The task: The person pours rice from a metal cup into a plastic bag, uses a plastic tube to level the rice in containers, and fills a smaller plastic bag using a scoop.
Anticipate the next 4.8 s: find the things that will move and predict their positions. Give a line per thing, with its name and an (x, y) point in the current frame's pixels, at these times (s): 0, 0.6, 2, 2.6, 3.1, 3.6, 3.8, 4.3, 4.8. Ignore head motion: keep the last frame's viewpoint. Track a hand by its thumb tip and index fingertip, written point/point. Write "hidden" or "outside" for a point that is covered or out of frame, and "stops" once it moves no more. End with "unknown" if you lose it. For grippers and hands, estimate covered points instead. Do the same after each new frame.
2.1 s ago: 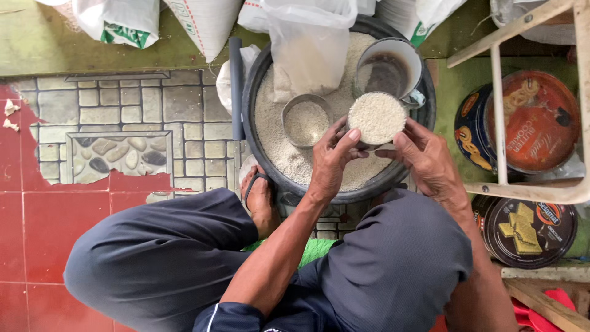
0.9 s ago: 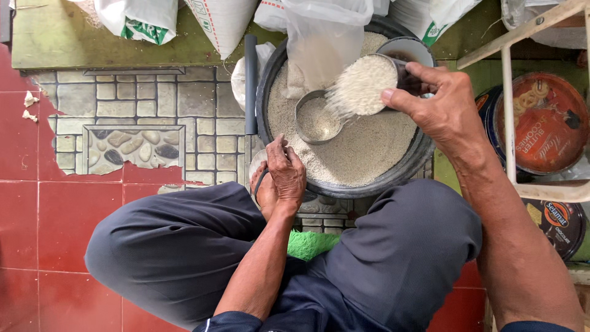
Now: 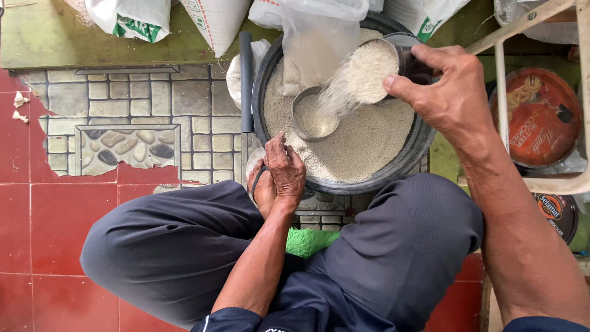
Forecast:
small metal measuring cup: (389, 70) (390, 61) (393, 55) (390, 52) (396, 58) (392, 51) (395, 49) (395, 47) (392, 44)
right hand: (387, 83)/(411, 48) (384, 76)/(409, 37) (381, 78)/(413, 33) (375, 76)/(408, 30) (382, 79)/(408, 38) (372, 76)/(407, 31) (372, 73)/(410, 25) (377, 74)/(411, 28) (374, 67)/(406, 25)

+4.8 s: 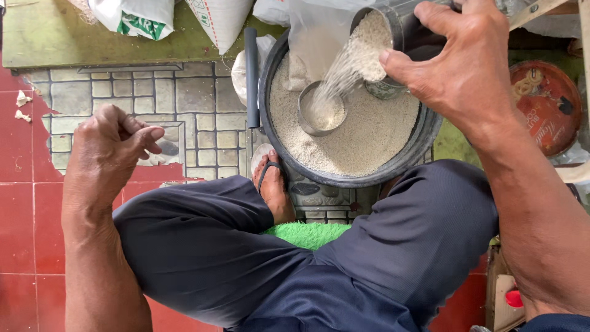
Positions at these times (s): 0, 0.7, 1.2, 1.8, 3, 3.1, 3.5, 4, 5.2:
small metal measuring cup: (401, 30) (400, 31) (400, 34) (399, 38) (394, 41) (392, 41) (397, 36) (392, 37) (385, 43)
left hand: (158, 128)/(140, 138) (147, 124)/(155, 135) (142, 125)/(149, 135) stops
right hand: (383, 53)/(415, 11) (385, 54)/(414, 4) (382, 58)/(413, 14) (382, 64)/(414, 18) (376, 70)/(401, 22) (374, 69)/(396, 24) (378, 61)/(407, 32) (375, 55)/(408, 51) (372, 72)/(385, 4)

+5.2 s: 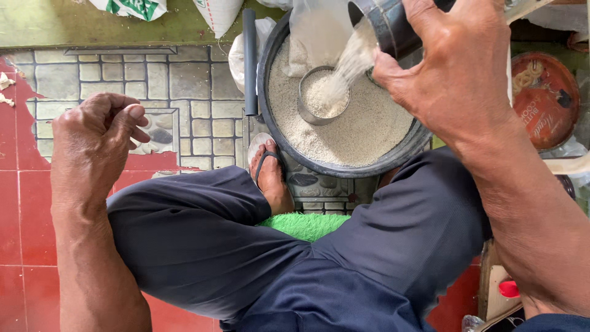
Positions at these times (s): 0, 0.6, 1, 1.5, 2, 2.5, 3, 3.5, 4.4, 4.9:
small metal measuring cup: (398, 20) (400, 15) (398, 21) (399, 21) (410, 23) (420, 22) (440, 75) (411, 95) (432, 69) (432, 69)
gray plastic tube: (250, 62) (250, 62) (250, 62) (250, 62) (250, 62) (250, 62) (250, 62) (250, 62) (242, 60) (333, 121)
left hand: (135, 107)/(144, 117) (135, 109)/(143, 117) (134, 108)/(142, 116) (136, 109)/(144, 115) (139, 107)/(145, 113) (142, 107)/(148, 112) (150, 111)/(155, 112) (242, 98)/(239, 108) (224, 116)/(224, 109) (280, 125)/(282, 117)
right hand: (381, 53)/outside (388, 35)/(419, 23) (380, 48)/outside (384, 38)/(408, 10) (385, 41)/(405, 9) (378, 43)/(404, 14) (444, 93)/(452, 74) (414, 100)/(418, 97) (429, 68)/(426, 68) (377, 122)/(374, 103)

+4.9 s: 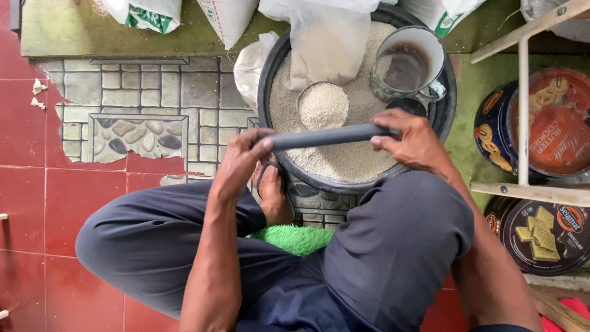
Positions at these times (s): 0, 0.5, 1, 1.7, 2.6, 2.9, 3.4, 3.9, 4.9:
gray plastic tube: (326, 137) (324, 121) (337, 92) (325, 88) (254, 76) (252, 69) stops
clear plastic bag with rice: (329, 41) (329, 41) (329, 41) (329, 41) (329, 41) (327, 32) (329, 54) (326, 66) (331, 56)
left hand: (272, 141)/(276, 132) (275, 96)/(270, 90) (295, 60)/(295, 56) (271, 130)/(282, 122) (245, 105)/(242, 104) (257, 50)/(255, 50) (305, 50)/(307, 65) (314, 91)/(319, 90) (300, 53)/(294, 59)
right hand: (373, 140)/(370, 121) (366, 143)/(363, 125) (378, 120)/(375, 108) (391, 78)/(392, 47) (385, 42)/(389, 19) (362, 15)/(360, 20) (355, 53)/(383, 59) (347, 61)/(352, 69) (350, 53)/(359, 62)

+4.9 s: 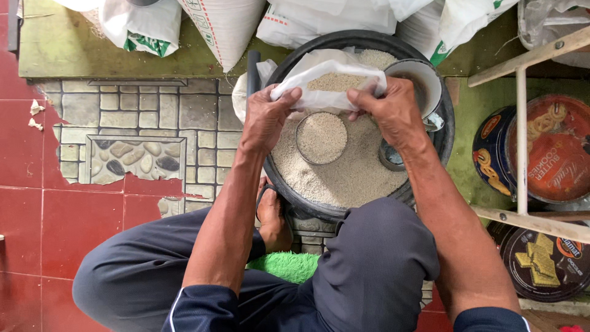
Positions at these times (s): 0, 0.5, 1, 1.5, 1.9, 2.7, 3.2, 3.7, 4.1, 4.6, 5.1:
large metal measuring cup: (321, 138) (321, 138) (321, 138) (329, 135) (346, 131) (360, 140) (368, 127) (370, 126) (378, 127) (388, 124) (393, 106)
clear plastic bag with rice: (329, 81) (323, 85) (328, 97) (329, 87) (335, 83) (320, 87) (312, 99) (314, 102) (320, 105) stops
left hand: (298, 89)/(292, 93) (293, 109)/(297, 109) (292, 127)/(297, 117) (307, 115)/(313, 112) (318, 117)/(327, 131) (311, 110)/(339, 140) (319, 113)/(355, 134) (338, 115)/(349, 132) (349, 120)/(359, 134) (341, 129)/(348, 131) (337, 132)/(345, 127)
right hand: (348, 91)/(357, 100) (340, 113)/(342, 123) (340, 163)/(341, 139) (316, 160)/(342, 113) (339, 161)/(363, 105) (369, 144)/(370, 92) (388, 130)/(378, 75) (394, 124)/(428, 99) (390, 109)/(417, 115) (386, 111)/(427, 100) (403, 100)/(428, 77)

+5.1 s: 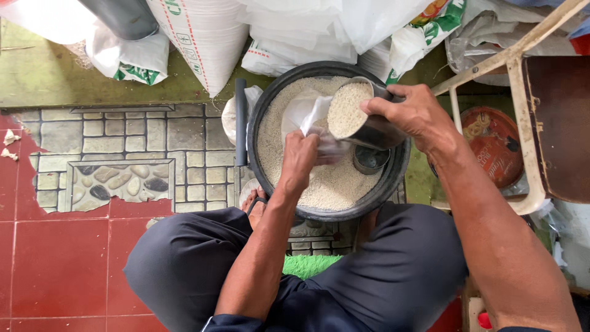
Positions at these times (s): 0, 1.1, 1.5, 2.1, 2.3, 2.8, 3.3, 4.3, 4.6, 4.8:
large metal measuring cup: (366, 115) (386, 95) (376, 85) (370, 85) (369, 79) (370, 69) (376, 55) (377, 48) (375, 44) (376, 43)
clear plastic bag with rice: (308, 120) (315, 114) (322, 118) (318, 117) (315, 115) (316, 116) (315, 111) stops
left hand: (324, 140)/(328, 136) (320, 67)/(312, 64) (317, 92)/(307, 83) (293, 105)/(312, 72) (280, 101)/(311, 64) (286, 105)/(311, 61) (282, 106)/(305, 62) (284, 101)/(308, 60) stops
right hand: (372, 111)/(387, 95) (388, 95)/(399, 87) (374, 86)/(403, 50) (366, 88)/(401, 44) (365, 84)/(404, 37) (362, 73)/(406, 24) (368, 63)/(415, 15) (362, 63)/outside stops

